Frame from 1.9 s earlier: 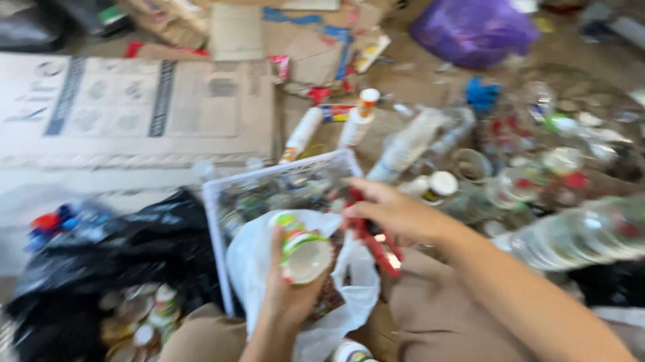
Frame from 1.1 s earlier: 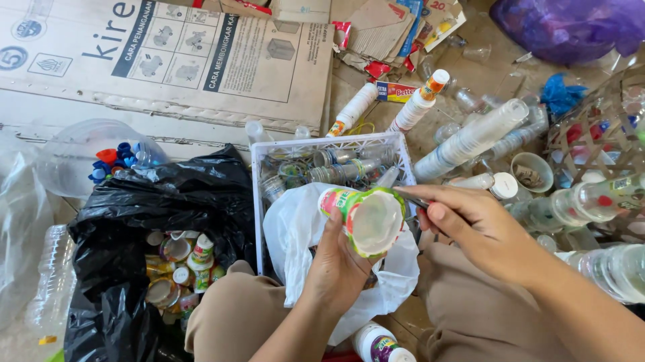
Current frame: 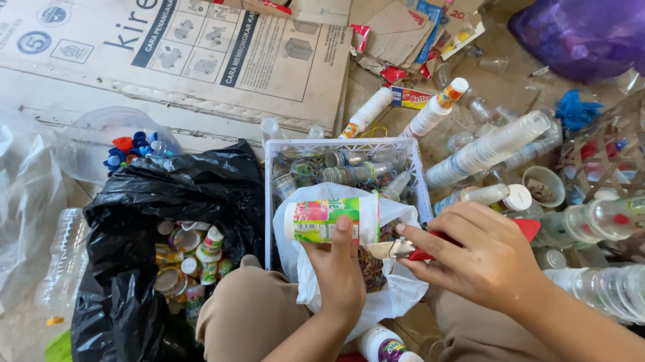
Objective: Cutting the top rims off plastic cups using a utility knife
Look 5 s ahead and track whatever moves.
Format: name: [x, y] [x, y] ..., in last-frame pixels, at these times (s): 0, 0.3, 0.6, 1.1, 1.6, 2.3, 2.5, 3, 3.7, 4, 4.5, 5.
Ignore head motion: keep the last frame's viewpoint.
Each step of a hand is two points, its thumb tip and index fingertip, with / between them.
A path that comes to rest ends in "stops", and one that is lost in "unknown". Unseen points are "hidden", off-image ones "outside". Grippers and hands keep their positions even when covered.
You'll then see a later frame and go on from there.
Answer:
green and pink labelled plastic cup: [333, 220] [344, 223] [340, 221] [368, 243] [335, 246] [277, 228] [278, 227] [280, 223] [283, 229] [288, 236] [288, 244] [274, 238]
red utility knife: [443, 244] [447, 241] [459, 237] [466, 233] [428, 259] [372, 294] [371, 295] [374, 302] [374, 299] [381, 296] [386, 300] [386, 304]
left hand: [340, 226]/[323, 211] [351, 225]/[333, 211] [359, 224]/[318, 203] [405, 258]/[333, 226] [345, 262]/[316, 213] [256, 239]/[284, 193] [255, 237]/[285, 195] [255, 230]/[291, 189] [270, 227]/[297, 208] [288, 241]/[266, 187] [291, 248]/[253, 186] [276, 246]/[241, 177]
right hand: [406, 253]/[405, 230] [404, 249]/[405, 223] [435, 245]/[425, 217] [430, 240]/[425, 236] [401, 256]/[400, 259] [347, 249]/[341, 274] [344, 250]/[340, 272] [343, 252]/[344, 278] [341, 241]/[338, 266] [351, 241]/[345, 269] [355, 252]/[358, 280] [354, 255]/[357, 283]

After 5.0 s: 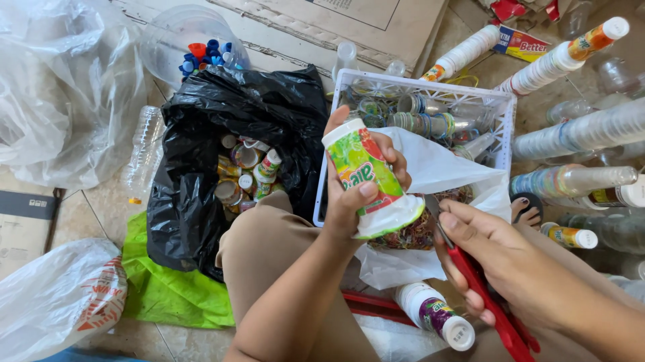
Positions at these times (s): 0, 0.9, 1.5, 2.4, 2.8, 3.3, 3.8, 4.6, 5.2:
green and pink labelled plastic cup: [369, 179] [379, 188] [383, 179] [383, 189] [381, 187] [369, 176] [373, 175] [382, 181] [378, 177]
red utility knife: [474, 278] [458, 270] [477, 289] [482, 282] [484, 284] [480, 279] [478, 272] [480, 276] [473, 246]
left hand: [373, 188]/[345, 107] [376, 198]/[402, 113] [388, 189]/[383, 107] [395, 193]/[351, 118] [396, 189]/[345, 119] [390, 178]/[336, 126] [372, 174]/[333, 124] [389, 177]/[345, 119] [388, 177]/[350, 113]
right hand: [448, 219]/[442, 248] [439, 253]/[455, 278] [445, 233]/[424, 233] [450, 216]/[443, 246] [450, 221]/[440, 245] [445, 220]/[445, 246] [447, 211]/[447, 242] [445, 222]/[433, 235] [455, 213]/[458, 237]

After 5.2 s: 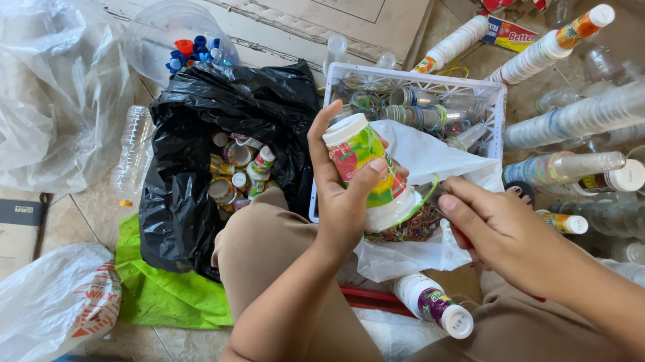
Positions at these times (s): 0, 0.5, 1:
green and pink labelled plastic cup: [369, 172] [382, 176] [388, 176]
red utility knife: [466, 237] [460, 227] [459, 226]
left hand: [378, 172]/[339, 107] [394, 177]/[371, 108] [399, 176]/[375, 112]
right hand: [446, 205]/[450, 229] [430, 231]/[451, 248] [429, 230]/[443, 247]

